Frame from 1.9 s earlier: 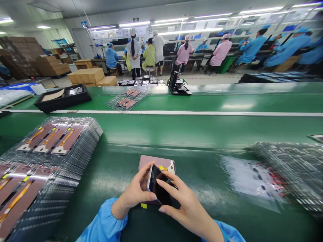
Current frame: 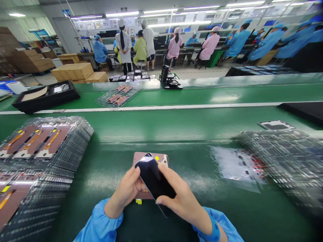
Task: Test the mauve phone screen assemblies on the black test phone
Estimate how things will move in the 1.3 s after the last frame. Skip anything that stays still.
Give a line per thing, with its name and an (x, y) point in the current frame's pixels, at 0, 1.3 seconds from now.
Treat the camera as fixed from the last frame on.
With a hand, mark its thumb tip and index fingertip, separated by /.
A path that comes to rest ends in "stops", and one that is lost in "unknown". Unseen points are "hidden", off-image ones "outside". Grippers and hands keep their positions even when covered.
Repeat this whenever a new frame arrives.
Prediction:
black phone with fitted screen: (155, 183) (153, 159)
left hand: (140, 168)/(148, 164) (148, 178)/(151, 175)
right hand: (158, 198)/(160, 165) (165, 176)/(158, 174)

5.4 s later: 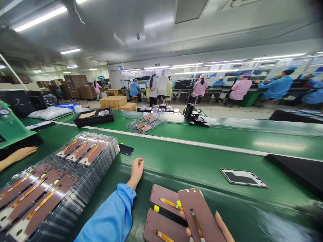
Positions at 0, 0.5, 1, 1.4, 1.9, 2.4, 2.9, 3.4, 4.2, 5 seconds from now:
mauve phone screen assembly: hidden (209, 218) (219, 210) (239, 229) (205, 209) (187, 219) (181, 220) (181, 221) (184, 225) (169, 207)
black and silver phone frame: (243, 177) (243, 177) (231, 164) (199, 163) (186, 215) (180, 215) (173, 212) (172, 213) (175, 215) (170, 207)
left hand: (143, 160)/(142, 160) (186, 156)/(184, 154) (217, 168)/(211, 159) (181, 151)/(172, 144) (160, 209)/(166, 182) (170, 225)/(173, 190) (174, 233)/(174, 192) (175, 233)/(174, 193) (176, 240)/(176, 195) (154, 182)/(160, 185)

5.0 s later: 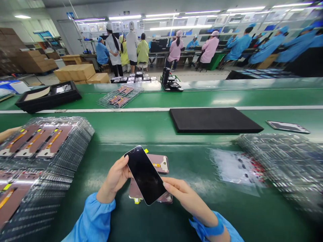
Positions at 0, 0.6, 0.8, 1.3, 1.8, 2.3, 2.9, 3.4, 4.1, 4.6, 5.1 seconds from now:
mauve phone screen assembly: (145, 175) (157, 157) (157, 157) (154, 164) (121, 134) (95, 130) stops
black and silver phone frame: (145, 176) (157, 158) (157, 158) (154, 165) (121, 135) (95, 130) stops
mauve phone screen assembly: (55, 141) (55, 141) (55, 141) (55, 141) (55, 141) (44, 142) (120, 143) (162, 191) (165, 196) (163, 193) (162, 185)
left hand: (130, 157)/(137, 156) (157, 184)/(151, 189) (156, 181)/(149, 190) (150, 171)/(154, 167) (121, 124)/(120, 123) (59, 132)/(56, 136) (115, 142)/(117, 141) (162, 182)/(167, 182) (168, 190)/(169, 194) (168, 186)/(168, 188) (164, 181)/(162, 183)
right hand: (164, 182)/(152, 180) (171, 173)/(163, 169) (172, 173)/(163, 170) (167, 178)/(159, 174) (162, 177)/(157, 170) (160, 183)/(154, 175) (166, 177)/(160, 170) (172, 172)/(169, 165) (168, 169)/(167, 170) (167, 194)/(160, 191) (154, 199)/(154, 196)

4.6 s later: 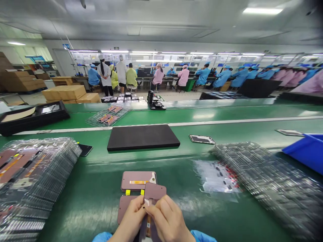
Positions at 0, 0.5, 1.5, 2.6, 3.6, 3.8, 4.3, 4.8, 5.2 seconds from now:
mauve phone screen assembly: (152, 212) (152, 204) (135, 175) (182, 180) (193, 184) (192, 184) (159, 188) (153, 198) (147, 201)
black and silver phone frame: (202, 140) (202, 140) (202, 140) (202, 140) (151, 143) (139, 174) (143, 206) (140, 203) (136, 200)
left hand: (156, 203)/(158, 206) (153, 198)/(152, 202) (130, 167)/(132, 160) (167, 140)/(165, 142) (140, 137)/(138, 133) (125, 165)/(128, 156) (128, 205)/(133, 175) (134, 211)/(136, 178) (140, 217)/(138, 179)
right hand: (155, 211)/(148, 210) (144, 220)/(145, 218) (235, 168)/(238, 168) (188, 163)/(168, 170) (200, 167)/(179, 169) (198, 167)/(180, 165) (161, 207)/(158, 178) (149, 218)/(146, 187) (143, 223)/(141, 192)

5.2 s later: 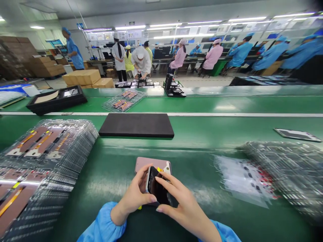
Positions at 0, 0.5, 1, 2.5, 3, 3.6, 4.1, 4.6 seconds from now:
mauve phone screen assembly: (161, 188) (161, 188) (161, 188) (161, 191) (161, 191) (160, 192) (158, 187) (152, 196)
black and silver phone frame: (153, 187) (152, 187) (152, 187) (155, 188) (156, 189) (157, 190) (158, 186) (152, 195)
left hand: (156, 202)/(153, 166) (157, 204)/(153, 166) (157, 201)/(153, 166) (158, 204)/(154, 167) (158, 209)/(154, 169) (156, 218)/(153, 171) (149, 187)/(152, 166) (130, 166)/(150, 168)
right hand: (157, 207)/(156, 178) (157, 208)/(156, 178) (157, 209)/(156, 179) (159, 208)/(157, 183) (158, 207)/(157, 184) (161, 208)/(157, 185) (158, 200)/(156, 179) (164, 192)/(165, 206)

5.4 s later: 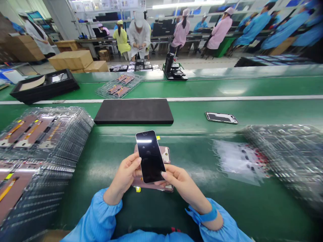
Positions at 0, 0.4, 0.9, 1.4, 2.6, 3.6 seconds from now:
mauve phone screen assembly: (150, 157) (158, 147) (158, 148) (159, 148) (159, 191) (161, 196)
black and silver phone frame: (150, 158) (158, 148) (158, 150) (159, 149) (159, 192) (161, 197)
left hand: (142, 158)/(148, 153) (154, 171)/(150, 176) (153, 168)/(149, 177) (152, 166)/(150, 176) (156, 174)/(163, 168) (149, 163)/(158, 167)
right hand: (161, 172)/(153, 170) (167, 165)/(161, 163) (170, 163)/(162, 162) (173, 162)/(163, 161) (179, 159)/(172, 166) (171, 163)/(170, 173)

